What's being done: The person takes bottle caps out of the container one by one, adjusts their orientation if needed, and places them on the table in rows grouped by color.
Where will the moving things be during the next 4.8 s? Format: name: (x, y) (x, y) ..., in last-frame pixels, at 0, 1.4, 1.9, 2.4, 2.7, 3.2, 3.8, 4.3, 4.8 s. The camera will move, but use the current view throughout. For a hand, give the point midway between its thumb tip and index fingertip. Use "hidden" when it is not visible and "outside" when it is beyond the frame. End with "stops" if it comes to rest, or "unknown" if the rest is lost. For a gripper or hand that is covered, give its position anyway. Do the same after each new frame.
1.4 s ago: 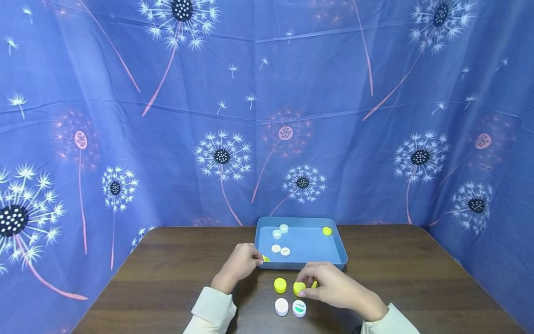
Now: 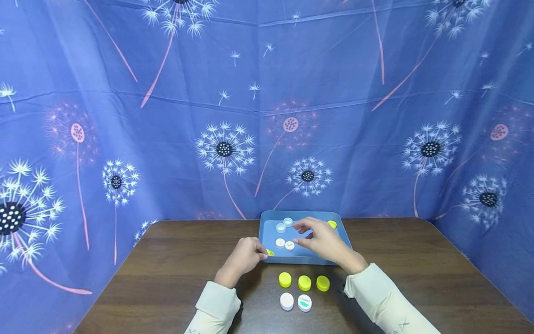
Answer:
white bottle cap with small printed mark: (290, 245) (290, 246) (290, 245) (299, 240) (309, 252) (317, 280) (321, 301) stops
right hand: (297, 237) (294, 251) (293, 250) (301, 242) (312, 255) (321, 285) (326, 305) stops

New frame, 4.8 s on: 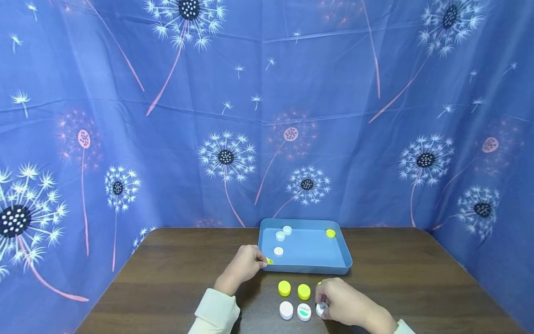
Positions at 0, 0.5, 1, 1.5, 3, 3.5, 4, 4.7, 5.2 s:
white bottle cap: (278, 250) (278, 250) (278, 250) (278, 250) (276, 255) (277, 251) (298, 252) (336, 298) (337, 312)
right hand: (326, 316) (325, 315) (318, 294) (297, 256) (282, 260) (284, 257) (303, 258) (343, 307) (344, 322)

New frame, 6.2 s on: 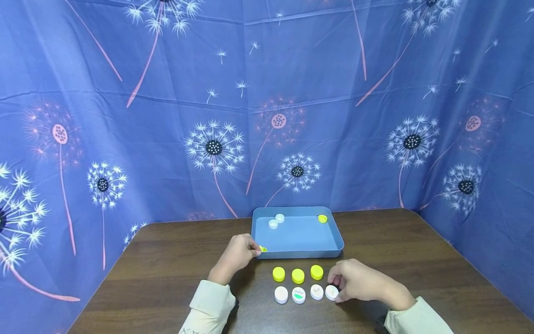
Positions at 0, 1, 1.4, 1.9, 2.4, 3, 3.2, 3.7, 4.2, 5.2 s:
yellow bottle cap with green print: (264, 250) (264, 250) (264, 250) hidden hidden (261, 247) (262, 245) (272, 238) (288, 234) (332, 271)
right hand: (340, 297) (281, 240) (265, 244) (263, 252) (263, 252) (264, 251) (266, 250) (278, 242) (293, 237) (338, 276)

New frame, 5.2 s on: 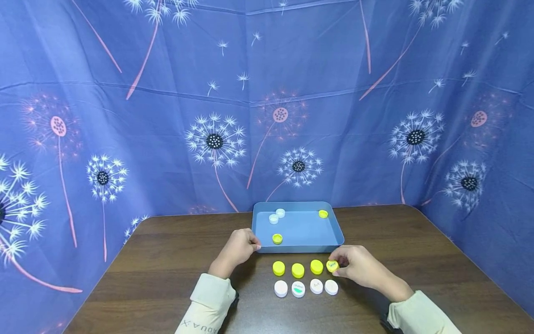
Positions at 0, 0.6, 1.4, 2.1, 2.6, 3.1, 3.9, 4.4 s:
right hand: (338, 271) (341, 276) (342, 276) (345, 248) (329, 212) (325, 207) (329, 216) (331, 216)

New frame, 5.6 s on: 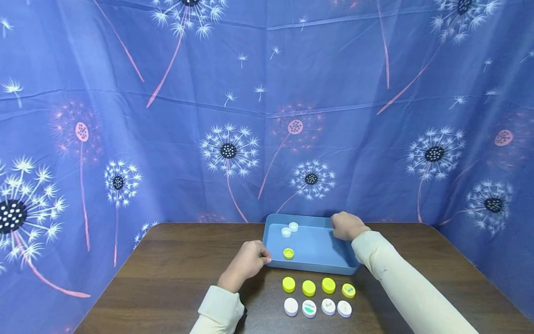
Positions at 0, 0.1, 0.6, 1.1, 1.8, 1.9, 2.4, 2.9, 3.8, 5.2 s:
yellow bottle cap with print: hidden hidden (336, 227) (349, 249) (365, 277) (367, 284) (366, 293) stops
right hand: (344, 232) (345, 231) (342, 230) (354, 255) (371, 286) (372, 293) (375, 302) (375, 301) (366, 280) (291, 251)

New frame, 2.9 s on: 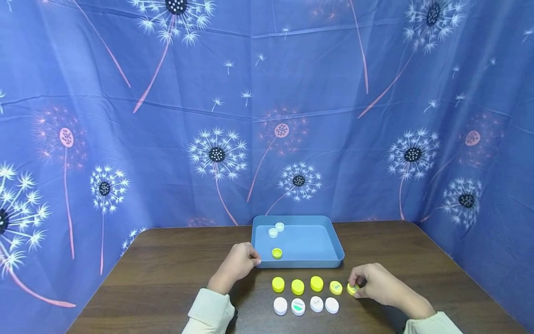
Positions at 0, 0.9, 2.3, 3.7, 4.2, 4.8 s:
yellow bottle cap: (277, 253) (277, 253) (277, 253) (275, 251) (274, 244) (266, 277)
right hand: (360, 296) (352, 276) (280, 251) (278, 253) (276, 249) (269, 283)

